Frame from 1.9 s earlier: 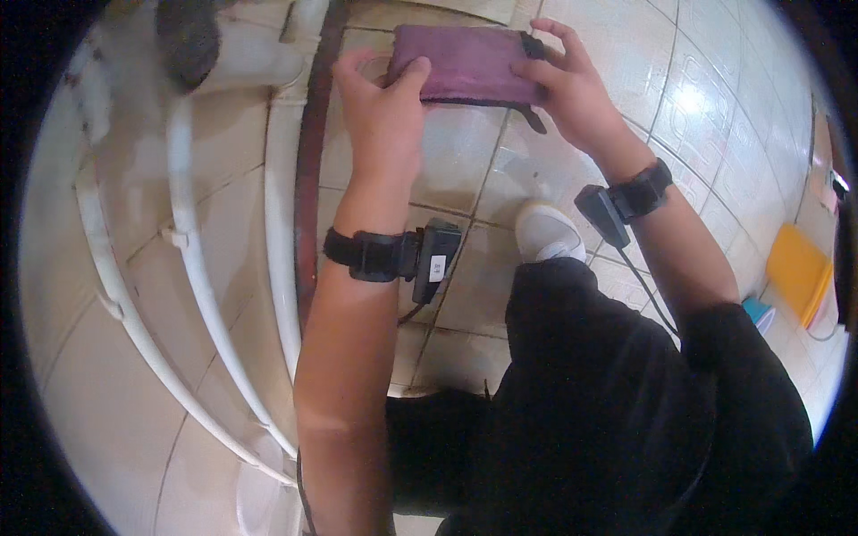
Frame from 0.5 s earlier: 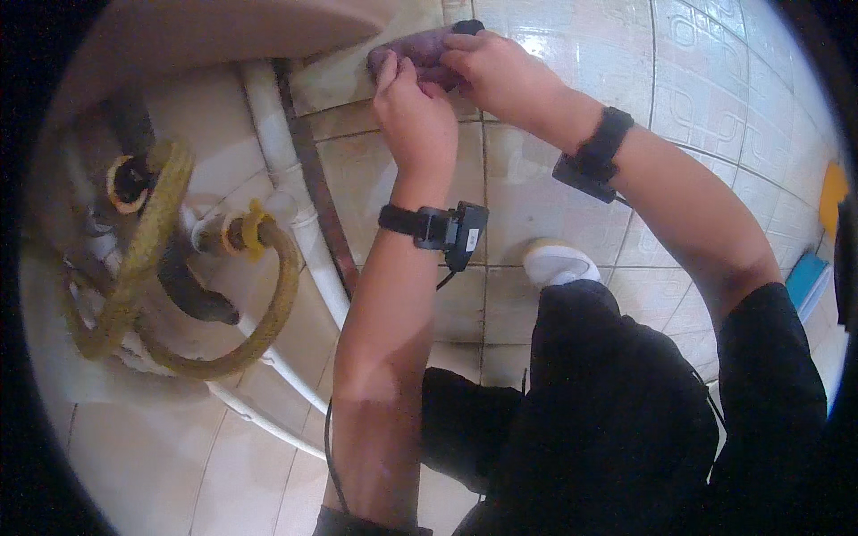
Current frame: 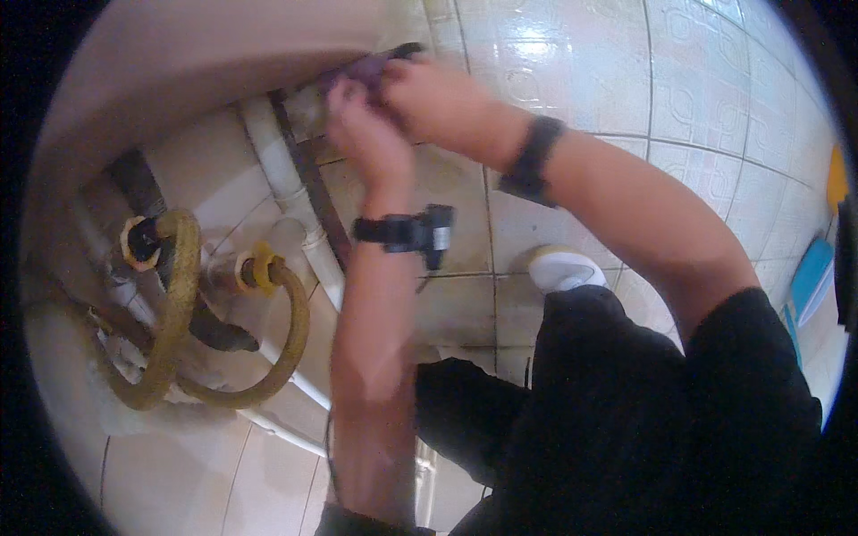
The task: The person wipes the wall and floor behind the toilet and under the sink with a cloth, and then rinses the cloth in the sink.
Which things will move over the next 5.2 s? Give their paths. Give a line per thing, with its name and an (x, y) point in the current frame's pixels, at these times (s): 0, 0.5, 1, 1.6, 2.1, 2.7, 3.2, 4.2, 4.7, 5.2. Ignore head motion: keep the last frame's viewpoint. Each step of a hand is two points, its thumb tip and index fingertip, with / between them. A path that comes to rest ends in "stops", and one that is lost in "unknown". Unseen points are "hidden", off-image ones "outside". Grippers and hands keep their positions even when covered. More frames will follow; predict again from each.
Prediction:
purple and black cloth: (369, 71) (329, 106) (295, 98) (311, 109) (322, 98) (405, 85) (398, 15) (293, 97) (399, 60) (380, 104)
left hand: (355, 90)/(355, 79) (337, 119)/(337, 111) (303, 128)/(309, 124) (322, 134)/(327, 125) (338, 111)/(333, 107) (413, 112)/(405, 90) (429, 54)/(423, 46) (301, 130)/(299, 123) (396, 83)/(398, 61) (387, 135)/(380, 112)
right hand: (398, 115)/(390, 100) (359, 132)/(360, 129) (321, 144)/(316, 130) (332, 143)/(326, 135) (349, 122)/(342, 109) (437, 107)/(420, 88) (411, 8)/(421, 3) (317, 124)/(323, 123) (417, 90)/(418, 77) (397, 128)/(392, 116)

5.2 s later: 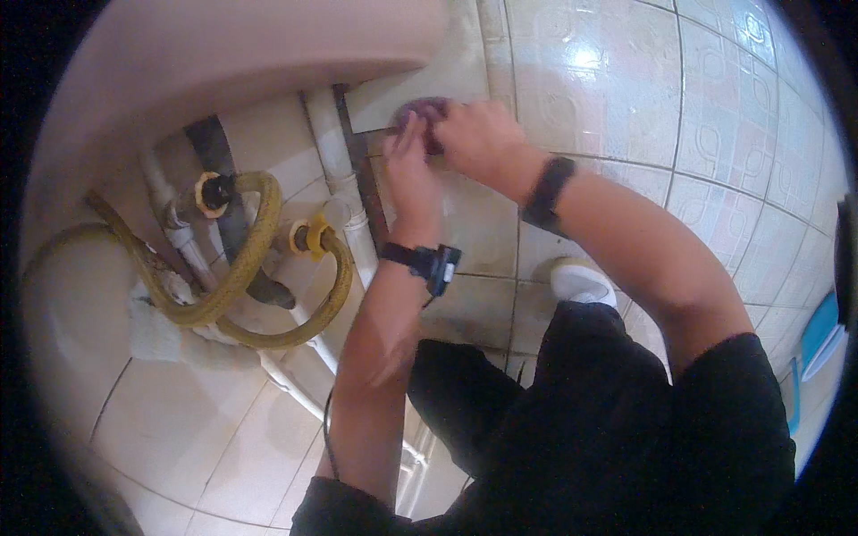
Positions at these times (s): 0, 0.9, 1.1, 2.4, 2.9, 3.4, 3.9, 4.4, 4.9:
purple and black cloth: (426, 114) (475, 10) (465, 15) outside outside hidden hidden hidden hidden
left hand: (430, 142)/(426, 120) (484, 47)/(472, 26) (481, 39)/(472, 21) outside outside unknown
right hand: (439, 138)/(436, 126) (493, 14)/(508, 11) (477, 13)/(493, 9) outside outside unknown

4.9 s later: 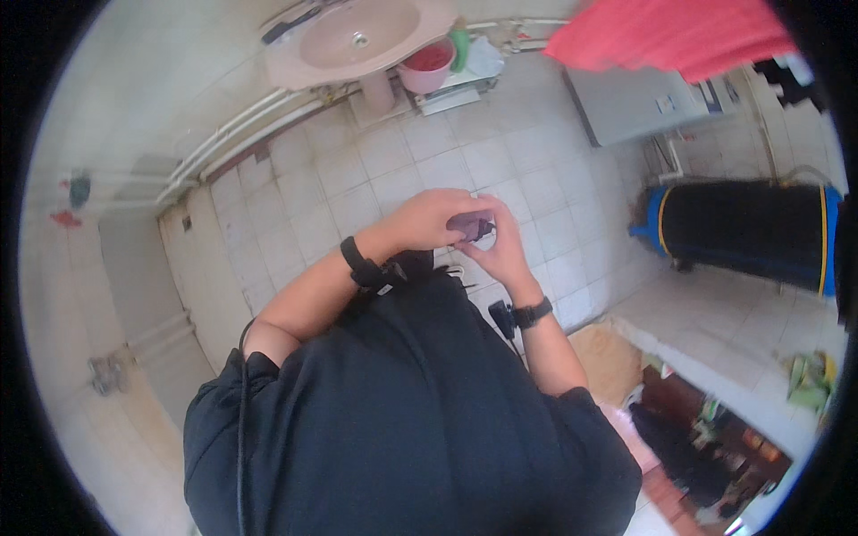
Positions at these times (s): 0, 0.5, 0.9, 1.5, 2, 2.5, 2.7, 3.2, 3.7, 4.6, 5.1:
purple and black cloth: (471, 225) (453, 152) (424, 105) (422, 126) (382, 119) (379, 117) (385, 117) (374, 122) (414, 97) (408, 108) (415, 103)
left hand: (461, 236)/(493, 206) (451, 144)/(435, 113) (423, 119)/(422, 116) (419, 130)/(413, 138) (385, 122)/(381, 119) (386, 120)/(388, 118) (387, 118)/(389, 116) (384, 121)/(383, 118) (415, 103)/(413, 103) (415, 110)/(415, 110) (414, 107)/(418, 108)
right hand: (461, 244)/(482, 201) (461, 139)/(470, 130) (427, 87)/(433, 87) (415, 122)/(425, 114) (378, 117)/(373, 109) (380, 116)/(378, 115) (383, 113)/(383, 113) (376, 121)/(372, 119) (415, 94)/(415, 90) (411, 106)/(404, 103) (421, 103)/(420, 99)

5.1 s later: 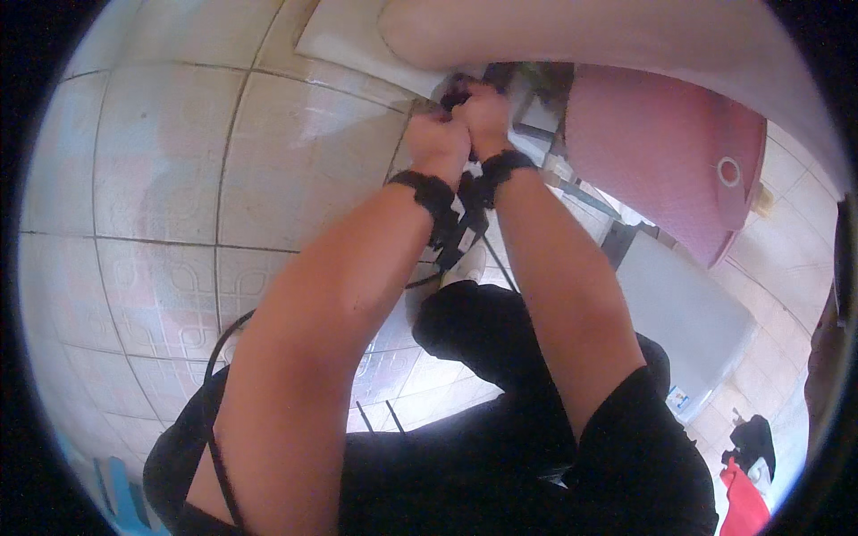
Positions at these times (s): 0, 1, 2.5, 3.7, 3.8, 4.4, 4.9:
purple and black cloth: (453, 99) (493, 86) (323, 58) (300, 35) (330, 50) (447, 49) hidden
left hand: (454, 118)/(452, 124) (483, 93)/(502, 98) (319, 87)/(330, 106) (310, 51)/(332, 69) (347, 73)/(365, 93) (515, 97)/(524, 106) (776, 191)/(766, 147)
right hand: (458, 108)/(462, 93) (484, 19)/(498, 3) (339, 62)/(336, 34) (319, 26)/(313, 13) (347, 46)/(343, 35) (483, 75)/(456, 33) unknown

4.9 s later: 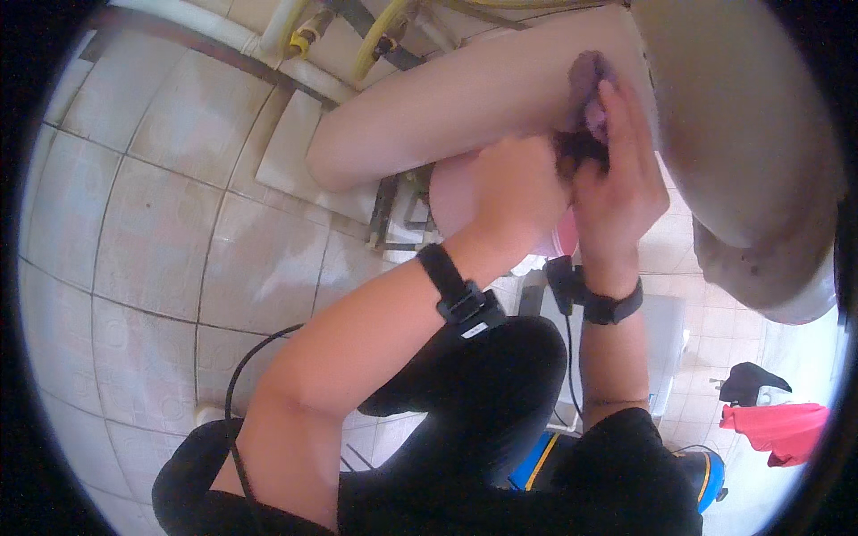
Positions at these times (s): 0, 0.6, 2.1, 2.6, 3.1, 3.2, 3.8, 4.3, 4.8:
purple and black cloth: (587, 114) (654, 149) hidden (646, 12) (587, 47) (591, 53) (554, 37) (518, 40) (449, 64)
left hand: (548, 172)/(537, 153) (629, 187)/(642, 129) unknown
right hand: (609, 147)/(602, 85) (648, 183)/(684, 124) unknown

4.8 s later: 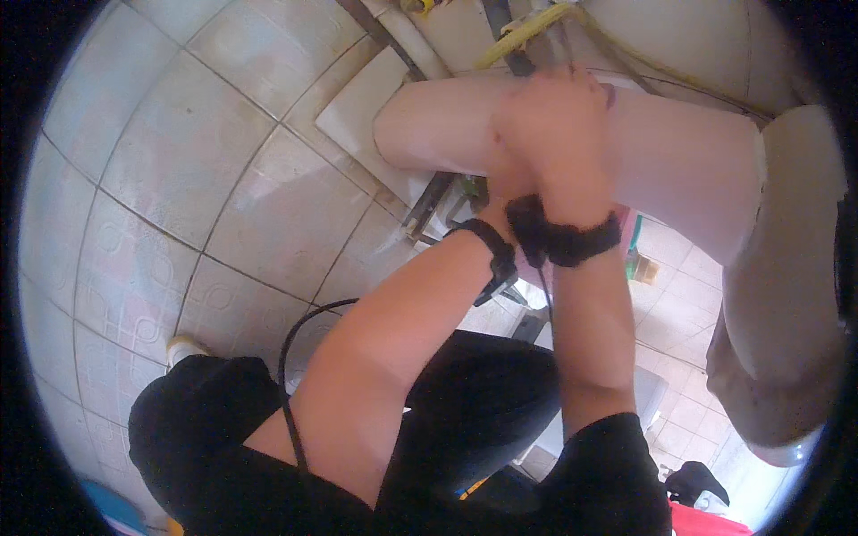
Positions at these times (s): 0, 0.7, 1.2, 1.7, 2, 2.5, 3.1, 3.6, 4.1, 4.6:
purple and black cloth: (570, 96) (465, 90) (427, 92) (421, 93) (445, 103) (464, 101) (395, 119) (392, 136) (473, 170) (570, 170)
left hand: (557, 151)/(549, 115) (440, 158)/(424, 146) (405, 144)/(390, 136) (429, 140)/(409, 128) (533, 173)/(518, 137) (503, 168)/(485, 141) (423, 183)/(401, 171) (411, 147)/(393, 147) (502, 191)/(489, 164) (575, 178)/(578, 161)
right hand: (518, 106)/(539, 95) (412, 100)/(425, 88) (378, 109)/(384, 104) (390, 118)/(398, 108) (445, 124)/(451, 103) (445, 127)/(458, 101) (384, 173)/(382, 151) (419, 210)/(420, 211) (430, 176)/(436, 161) (534, 188)/(569, 174)

